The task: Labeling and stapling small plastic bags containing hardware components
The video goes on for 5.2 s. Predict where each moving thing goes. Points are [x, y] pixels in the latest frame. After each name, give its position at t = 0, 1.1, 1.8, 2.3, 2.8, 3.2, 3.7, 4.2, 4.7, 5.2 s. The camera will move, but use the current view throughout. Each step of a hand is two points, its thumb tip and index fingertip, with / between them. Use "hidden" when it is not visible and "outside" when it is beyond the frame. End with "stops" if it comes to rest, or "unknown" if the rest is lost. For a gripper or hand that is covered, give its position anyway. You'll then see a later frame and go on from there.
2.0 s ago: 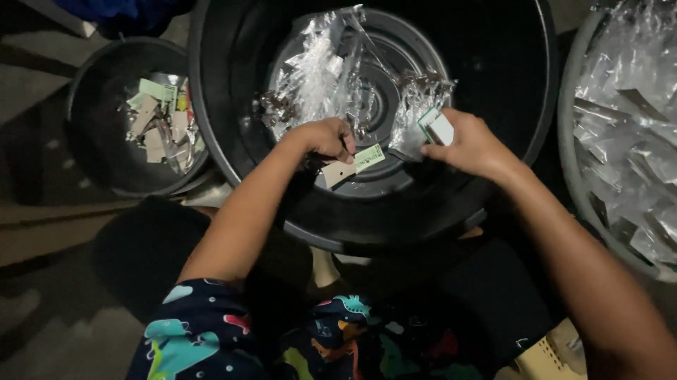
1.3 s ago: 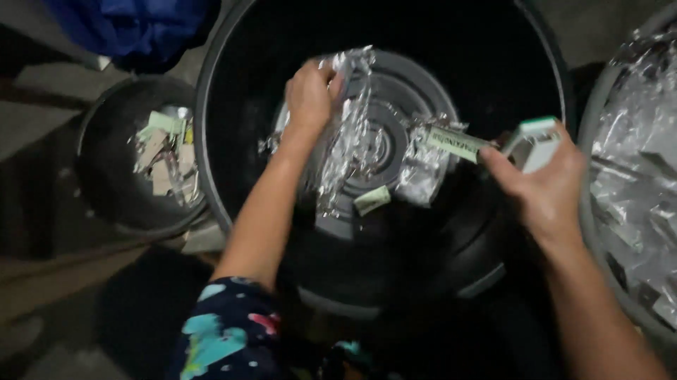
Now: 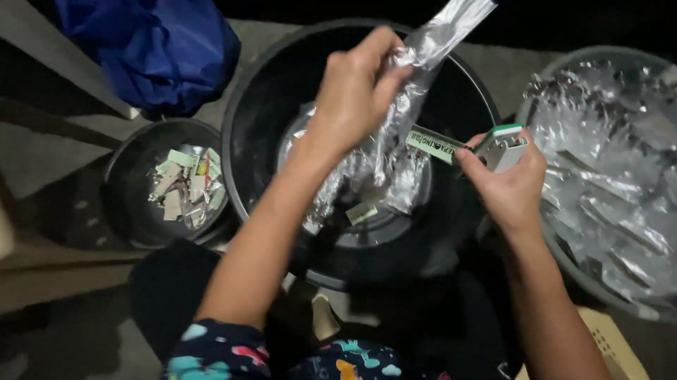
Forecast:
green and white stapler: [501, 148] [494, 128] [477, 126] [489, 96] [508, 107] [496, 115] [434, 110] [496, 108] [468, 117] [424, 95]
pale green label card: [434, 145] [437, 144] [400, 152] [413, 125] [451, 106] [437, 113] [391, 108] [429, 123] [388, 119] [379, 151]
clear plastic bags of hardware: [415, 84] [413, 167] [394, 179] [403, 157] [444, 133] [425, 141] [378, 144] [392, 165] [375, 167] [384, 187]
clear plastic bag of hardware: hidden hidden hidden hidden hidden [329, 123] [366, 88] [394, 151] [372, 167] hidden
left hand: [406, 70]/[399, 64] [410, 142]/[427, 143] [402, 166]/[394, 152] [406, 136]/[417, 125] [343, 131]/[334, 136] [328, 130]/[316, 132] [368, 110]/[352, 87] [388, 133]/[410, 125] [370, 132]/[360, 124] [383, 155]/[379, 152]
right hand: [461, 151]/[479, 146] [438, 143]/[467, 126] [479, 96]/[457, 107] [484, 68]/[467, 91] [470, 111]/[503, 97] [458, 121]/[486, 112] [401, 119]/[422, 113] [434, 127]/[454, 111] [421, 123]/[438, 107] [411, 69]/[416, 104]

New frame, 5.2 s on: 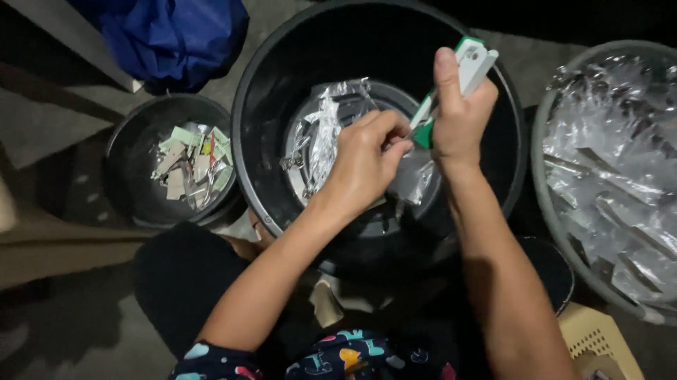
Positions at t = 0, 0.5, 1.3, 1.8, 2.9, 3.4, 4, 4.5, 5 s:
green and white stapler: [457, 82] [521, 96] [503, 113] [458, 96] [541, 99] [476, 80] [448, 94] [493, 112] [480, 143]
pale green label card: [404, 139] [459, 86] [438, 107] [417, 96] [401, 120] [418, 128] [407, 143] [388, 139] [427, 123]
clear plastic bags of hardware: [407, 177] [421, 106] [423, 123] [397, 136] [394, 176] [417, 173] [410, 190] [375, 178] [403, 174]
clear plastic bag of hardware: hidden hidden [335, 87] [409, 64] [389, 169] hidden hidden hidden hidden
left hand: [407, 144]/[405, 140] [411, 73]/[413, 71] [331, 100]/[324, 94] [398, 86]/[386, 83] [404, 126]/[404, 100] [411, 137]/[405, 135] [412, 150]/[402, 153] [375, 138]/[355, 125] [429, 155]/[396, 108]
right hand: [447, 53]/[448, 92] [477, 101]/[497, 92] [460, 123]/[480, 110] [416, 103]/[442, 91] [507, 72]/[525, 66] [459, 52]/[464, 85] [431, 68]/[440, 103] [448, 118]/[474, 113] [431, 148]/[451, 146]

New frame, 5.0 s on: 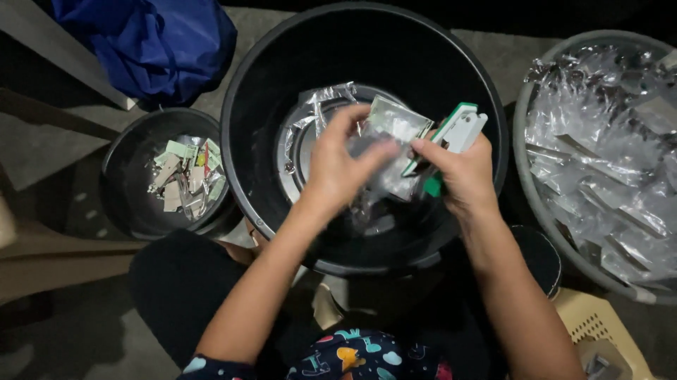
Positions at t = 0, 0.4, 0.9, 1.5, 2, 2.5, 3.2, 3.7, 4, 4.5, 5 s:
green and white stapler: [453, 135] [426, 143] [426, 140] [426, 137] [512, 75] [417, 188] [487, 137] [477, 128] [454, 106] [504, 120] [506, 101]
pale green label card: [400, 119] [383, 132] [384, 152] [383, 147] [479, 75] [405, 119] [405, 119] [405, 119] hidden hidden hidden
pale green label card: [361, 201] [361, 201] [361, 201] [362, 199] [363, 197] [389, 181] [438, 152] [422, 133] [410, 107] [426, 143] [402, 127]
clear plastic bags of hardware: [379, 169] [379, 157] [329, 185] [368, 212] [451, 100] [409, 167] stops
clear plastic bags of hardware: hidden hidden hidden hidden hidden hidden [315, 142] [351, 102] [397, 88] [399, 159] [384, 172]
left hand: [404, 149]/[370, 107] [372, 149]/[367, 135] [360, 144]/[369, 116] [394, 167]/[398, 113] [352, 197]/[356, 186] [363, 203]/[363, 207] [334, 158]/[324, 150] [353, 114]/[342, 98] [396, 129]/[373, 100] [410, 128]/[433, 126] [399, 133]/[389, 105]
right hand: [407, 143]/[426, 140] [402, 154]/[417, 143] [403, 157]/[416, 142] [407, 158]/[416, 138] [491, 72]/[502, 52] [433, 201]/[423, 184] [453, 148]/[466, 137] [442, 139]/[458, 128] [420, 111]/[439, 100] [438, 137]/[469, 124] [532, 66]/[515, 69]

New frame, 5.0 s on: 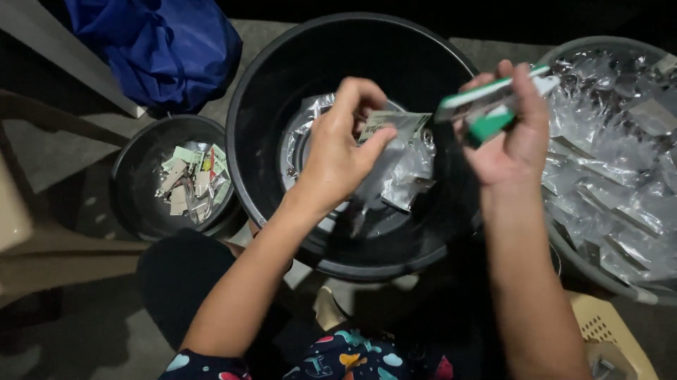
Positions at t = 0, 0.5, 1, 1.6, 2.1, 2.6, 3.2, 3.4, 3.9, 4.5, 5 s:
green and white stapler: [495, 101] [447, 96] [488, 95] [502, 109] [426, 106] [472, 92] [497, 88] [437, 79] [478, 85] [540, 106] [461, 126]
pale green label card: [395, 126] [397, 141] [437, 93] [450, 114] [379, 109] [399, 107] [387, 109] [386, 131] [390, 97] [488, 97] [412, 128]
clear plastic bags of hardware: [379, 169] [396, 189] [405, 122] [425, 135] [365, 135] [382, 146] [366, 164] [380, 169] [372, 139] [456, 112] [403, 145]
clear plastic bag of hardware: hidden hidden hidden [318, 123] [368, 70] [391, 98] [364, 162] hidden hidden hidden hidden
clear plastic bag of hardware: hidden hidden hidden [347, 148] hidden hidden hidden hidden hidden [352, 143] [355, 115]
left hand: [393, 132]/[382, 106] [407, 150]/[396, 144] [427, 99]/[425, 86] [323, 138]/[326, 132] [358, 90]/[352, 91] [407, 106]/[407, 63] [372, 123]/[359, 103] [389, 135]/[382, 130] [371, 107]/[379, 96] [343, 142]/[341, 137] [372, 91]/[356, 92]
right hand: [517, 69]/[502, 71] [442, 64]/[443, 103] [447, 99]/[461, 96] [464, 113]/[482, 106] [397, 114]/[417, 102] [419, 109]/[436, 98] [475, 62]/[488, 67] [427, 50]/[424, 91] [438, 97]/[446, 87] [498, 107]/[535, 98] [431, 137]/[449, 122]

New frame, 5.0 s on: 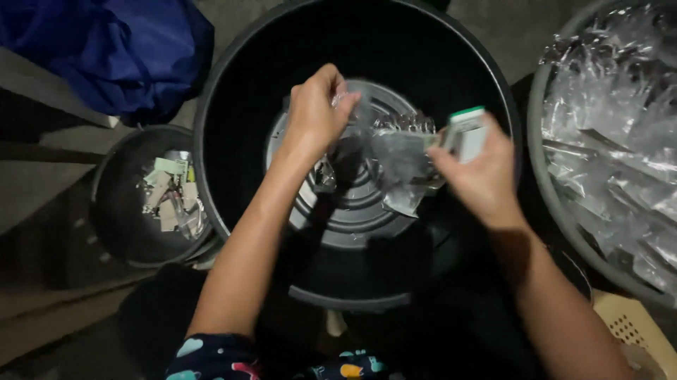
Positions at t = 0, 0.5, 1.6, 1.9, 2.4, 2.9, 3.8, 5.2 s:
green and white stapler: [465, 134] [460, 124] [547, 178] [474, 148] [469, 160] [455, 169] [455, 173] [421, 159]
pale green label card: [407, 138] [372, 103] [384, 163] [387, 167] [390, 178] [385, 169] [386, 180] [378, 179]
clear plastic bags of hardware: [397, 158] [363, 170] [389, 288] [404, 277] [403, 282] [399, 266] [400, 274] [391, 254]
clear plastic bag of hardware: [336, 132] [376, 149] [387, 323] hidden hidden hidden hidden hidden
left hand: [357, 95]/[337, 100] [392, 229]/[361, 202] [396, 222]/[390, 222] [402, 224]/[391, 210] [398, 230]/[388, 227] [382, 210]/[380, 215] [394, 219]/[383, 219] [387, 216]/[367, 210]
right hand: [430, 148]/[451, 129] [405, 138]/[425, 126] [524, 150]/[501, 145] [456, 105]/[465, 153] [453, 117]/[466, 169] [461, 123]/[431, 150] [457, 132]/[456, 174] [406, 121]/[415, 157]

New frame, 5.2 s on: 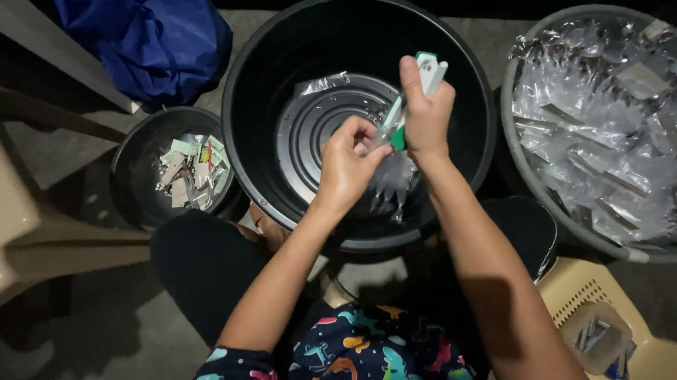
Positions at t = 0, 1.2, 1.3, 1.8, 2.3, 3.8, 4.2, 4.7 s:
green and white stapler: [419, 95] [434, 125] [412, 140] [421, 129] [429, 130] [566, 180] [543, 216] [564, 319]
pale green label card: [381, 138] [383, 116] [371, 119] [384, 143] [394, 158] [346, 126] stops
clear plastic bags of hardware: [394, 179] [380, 148] [373, 144] [336, 173] [394, 198] [221, 180] [316, 119] [316, 119]
left hand: [391, 148]/[375, 140] [402, 181]/[340, 101] [390, 163]/[332, 101] [353, 123]/[345, 85] [381, 170]/[390, 130] [207, 225]/[190, 185] [271, 225]/[257, 194] [381, 251]/[375, 230]
right hand: [408, 62]/[414, 95] [399, 137]/[416, 127] [389, 148]/[406, 136] [396, 152]/[407, 130] [397, 151]/[417, 124] [540, 173]/[556, 176] [531, 212]/[545, 215] [548, 200]/[568, 189]

